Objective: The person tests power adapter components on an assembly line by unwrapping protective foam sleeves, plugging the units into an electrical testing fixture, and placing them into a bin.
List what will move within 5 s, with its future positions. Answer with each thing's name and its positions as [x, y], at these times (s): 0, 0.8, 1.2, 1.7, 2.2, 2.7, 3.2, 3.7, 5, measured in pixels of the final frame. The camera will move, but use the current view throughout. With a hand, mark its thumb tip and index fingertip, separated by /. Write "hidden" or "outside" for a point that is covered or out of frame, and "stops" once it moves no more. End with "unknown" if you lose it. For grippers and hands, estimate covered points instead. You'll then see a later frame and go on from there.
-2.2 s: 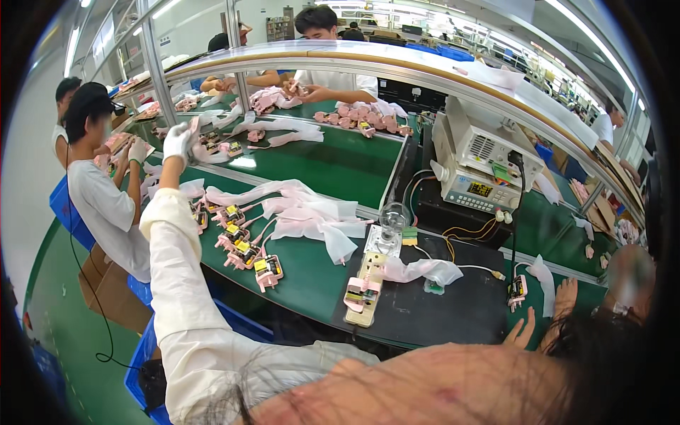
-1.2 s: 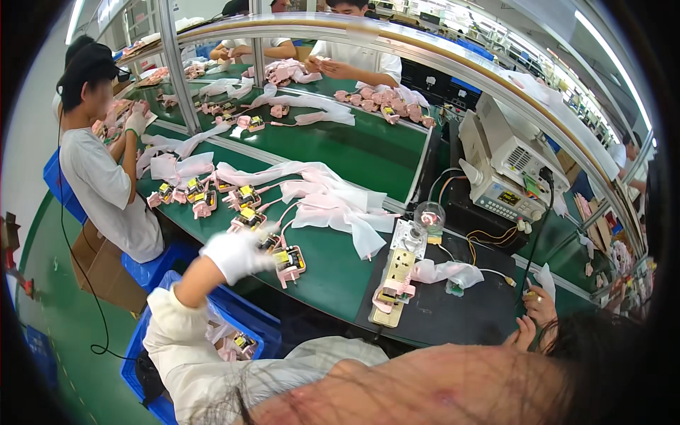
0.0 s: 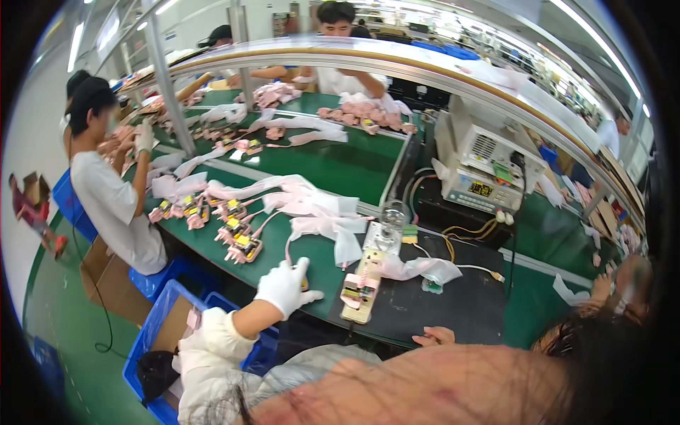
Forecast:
pink power adapter with sleeved cable: [297, 280] [288, 334] [282, 365] [314, 373] [358, 360] [346, 353] [365, 239] [372, 249] [370, 251]
left hand: [319, 296]/[306, 266] [270, 316]/[303, 311] [311, 349]/[339, 343] [331, 361]/[350, 351] [348, 380]/[363, 353] [330, 357]/[346, 345] [355, 248]/[362, 237] [364, 259]/[367, 245] [343, 281]/[352, 269]
right hand: [428, 339]/[421, 338] [349, 327]/[343, 323] [350, 337]/[342, 333] [357, 347]/[348, 343] [357, 362]/[347, 361] [367, 362]/[356, 364] [467, 248]/[459, 272] [461, 268]/[442, 269] [452, 281]/[453, 274]

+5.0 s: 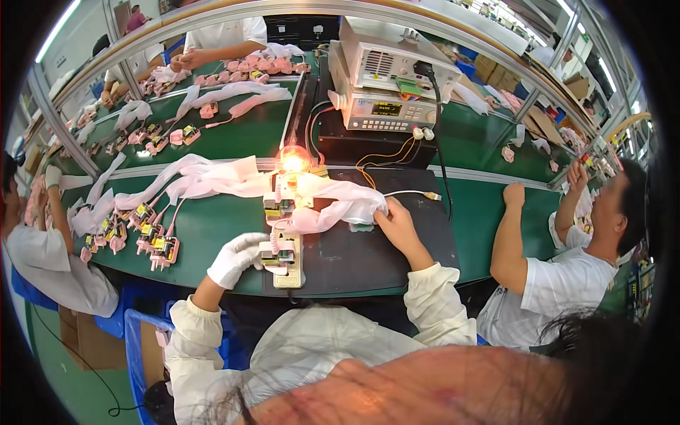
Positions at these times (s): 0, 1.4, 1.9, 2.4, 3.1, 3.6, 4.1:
pink power adapter with sleeved cable: [277, 254] [277, 256] [276, 256] [275, 256] [273, 256] [250, 281] [255, 305]
left hand: [261, 250]/[266, 234] [274, 269]/[274, 250] [269, 266]/[269, 250] [274, 266]/[271, 250] [269, 267]/[268, 250] [254, 282]/[256, 270] [252, 304]/[270, 299]
right hand: [378, 212]/[377, 204] [373, 215]/[372, 208] [374, 216]/[373, 211] [374, 213]/[373, 204] [373, 210]/[369, 196] [372, 214]/[369, 200] [374, 254]/[375, 241]

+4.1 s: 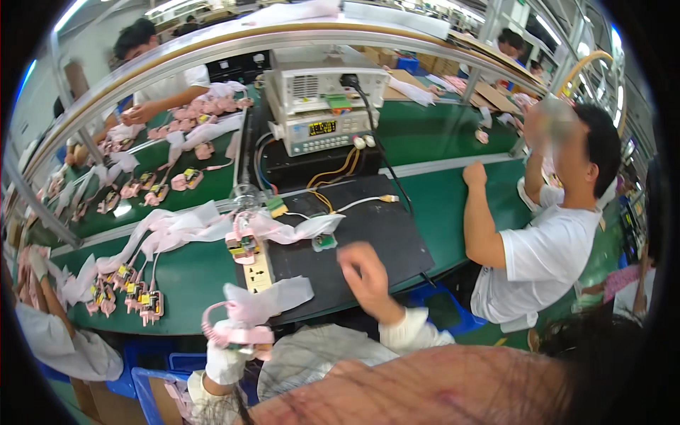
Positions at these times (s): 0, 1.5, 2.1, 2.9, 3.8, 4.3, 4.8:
pink power adapter with sleeved cable: [242, 338] [430, 205] [422, 202] hidden hidden hidden hidden
pink power adapter with sleeved cable: [187, 180] [187, 180] [195, 172] [123, 129] hidden hidden hidden
bunch of pink adapters with sleeved cables: [137, 186] [137, 186] [137, 186] [137, 186] [170, 175] [158, 150] [64, 190]
left hand: [240, 338]/[257, 331] [238, 224]/[232, 213] [226, 185]/[219, 170] [140, 118]/[139, 116] [196, 164]/[194, 163] [159, 134]/[161, 132] [56, 173]/[50, 167]
right hand: [342, 269]/[340, 256] [439, 208]/[446, 193] [425, 232]/[426, 213] [401, 259]/[394, 251] [402, 267]/[394, 261] [401, 261]/[393, 260] [402, 260]/[393, 259]

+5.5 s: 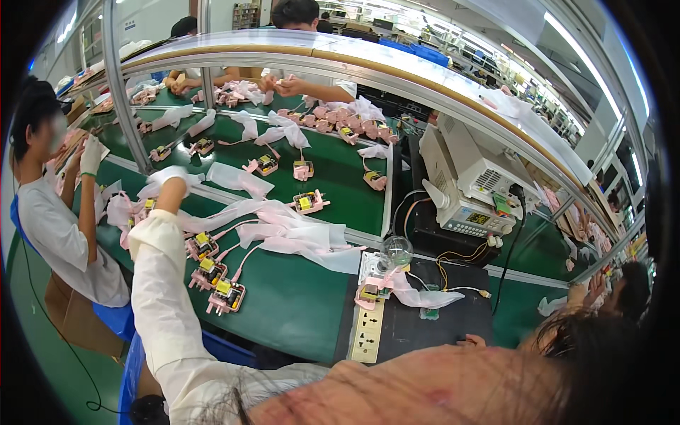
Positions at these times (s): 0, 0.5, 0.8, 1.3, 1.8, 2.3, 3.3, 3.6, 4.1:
pink power adapter with sleeved cable: [262, 166] [275, 156] [235, 137] [150, 203] stops
pink power adapter with sleeved cable: [309, 202] [309, 202] [309, 202] [309, 202] [309, 202] [352, 207] hidden [400, 401] [409, 382]
left hand: [190, 187]/[182, 177] [282, 170]/[275, 159] [242, 127]/[240, 134] [145, 180]/[140, 178] [262, 192]/[263, 176] [330, 209]/[330, 198] [381, 381]/[380, 345] [386, 383]/[395, 375] [374, 392]/[379, 368]
right hand: [471, 348]/[465, 344] [469, 352]/[464, 347] [469, 350]/[463, 347] [465, 349]/[461, 346] [469, 348]/[463, 345] [467, 348]/[462, 346] [345, 389]/[326, 377] [404, 370]/[382, 359] [395, 374]/[408, 347]

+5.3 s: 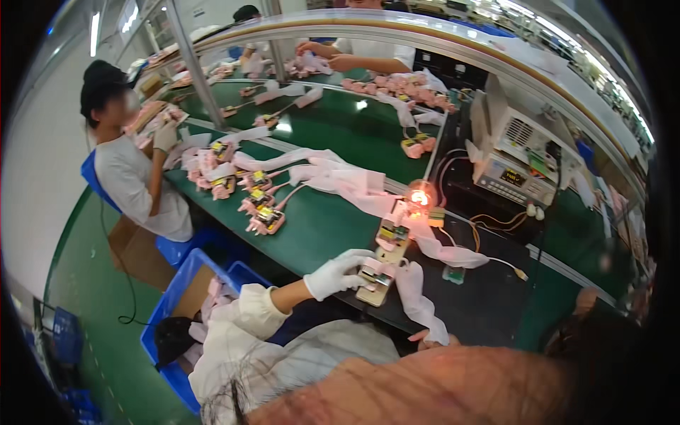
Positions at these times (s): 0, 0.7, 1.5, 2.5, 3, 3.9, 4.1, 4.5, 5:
pink power adapter with sleeved cable: [392, 234] [392, 234] [388, 228] [390, 223] [296, 247] [308, 301] [356, 326] [395, 345] [496, 368]
left hand: [368, 282]/[376, 263] [357, 282]/[368, 263] [379, 234]/[386, 225] [380, 231]/[389, 219] [292, 264]/[315, 237] [305, 309]/[324, 290] [347, 329]/[369, 319] [383, 348]/[394, 342] [391, 192]/[399, 177]
right hand: [431, 340]/[416, 336] [463, 313]/[467, 301] [464, 268]/[466, 259] [470, 265]/[469, 249] [474, 267]/[472, 253] [472, 297]/[471, 288] [384, 354]/[392, 322] [407, 360]/[401, 330] [512, 375]/[506, 350]

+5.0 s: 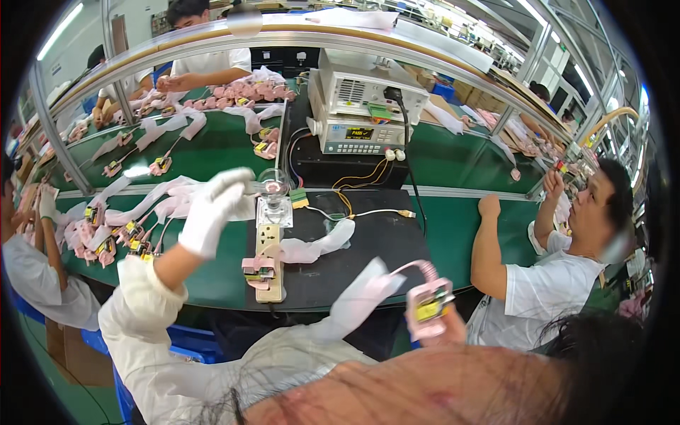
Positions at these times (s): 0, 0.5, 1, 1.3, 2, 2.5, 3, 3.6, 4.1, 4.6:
pink power adapter with sleeved cable: [429, 307] [485, 200] [439, 225] [437, 225] [437, 225] hidden hidden hidden hidden hidden
pink power adapter with sleeved cable: [266, 150] [267, 141] [246, 130] [160, 132] [226, 342] [300, 321] [226, 230] [255, 229] [265, 230] [262, 231]
left hand: [243, 191]/[249, 174] [278, 150]/[267, 138] [256, 144]/[259, 131] [155, 145]/[175, 107] [207, 373]/[226, 316] [283, 343]/[288, 303] [228, 244]/[234, 232] [255, 242]/[257, 230] [246, 264]/[246, 238] [253, 284]/[257, 266]
right hand: [452, 305]/[431, 287] [505, 208]/[497, 192] [456, 223]/[450, 217] [450, 228]/[452, 215] [273, 350]/[262, 344] [322, 324]/[313, 322] [381, 228]/[333, 264] [369, 233]/[354, 238] [358, 225]/[354, 220] [353, 232]/[351, 230]

